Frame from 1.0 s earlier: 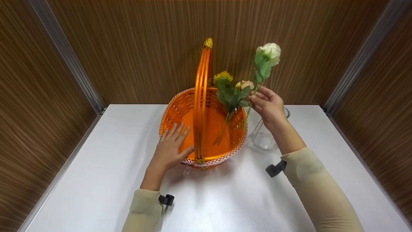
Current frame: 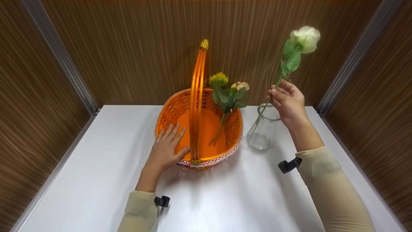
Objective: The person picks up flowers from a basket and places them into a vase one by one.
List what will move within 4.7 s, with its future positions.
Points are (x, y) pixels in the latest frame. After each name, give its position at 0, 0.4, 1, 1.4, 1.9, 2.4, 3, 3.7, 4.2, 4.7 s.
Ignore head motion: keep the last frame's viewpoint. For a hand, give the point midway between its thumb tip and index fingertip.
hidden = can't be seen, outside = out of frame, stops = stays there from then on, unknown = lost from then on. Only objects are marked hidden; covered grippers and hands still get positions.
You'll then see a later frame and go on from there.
white rose: (290, 64) (299, 62) (312, 60) (319, 62) (313, 62) (295, 67) (280, 71) (268, 94) stops
right hand: (278, 85) (285, 84) (293, 84) (298, 84) (294, 88) (284, 92) (278, 97) (277, 102) (270, 102) (251, 102)

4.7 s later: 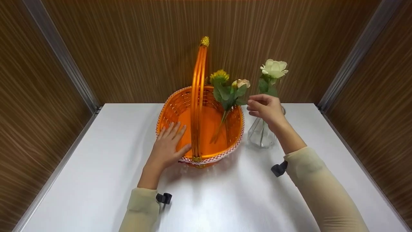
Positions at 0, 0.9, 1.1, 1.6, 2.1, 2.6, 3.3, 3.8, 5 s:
right hand: (252, 99) (236, 107) (234, 107) (235, 106) (235, 108) (232, 106) (231, 108) stops

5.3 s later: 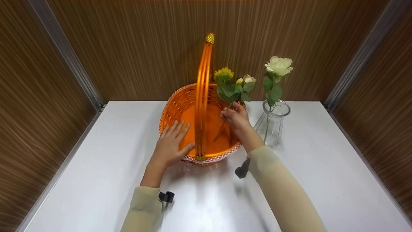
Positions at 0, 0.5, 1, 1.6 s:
peach rose: (239, 95) (236, 92) (236, 89) (237, 86)

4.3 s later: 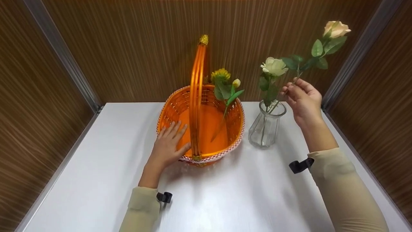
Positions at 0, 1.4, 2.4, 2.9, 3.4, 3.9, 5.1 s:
peach rose: (309, 64) (305, 73) (289, 101) stops
right hand: (293, 83) (291, 95) (288, 99) (284, 98) (276, 97) (266, 97) (239, 102)

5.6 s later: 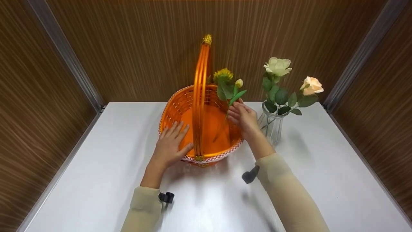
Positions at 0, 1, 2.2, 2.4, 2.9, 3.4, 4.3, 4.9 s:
small yellow tulip: (232, 102) (232, 102) (233, 103) (233, 103) (233, 103) (231, 103) (232, 99) (234, 91)
right hand: (237, 102) (234, 103) (236, 107) (235, 108) (230, 109) (232, 109) (229, 109) (229, 105)

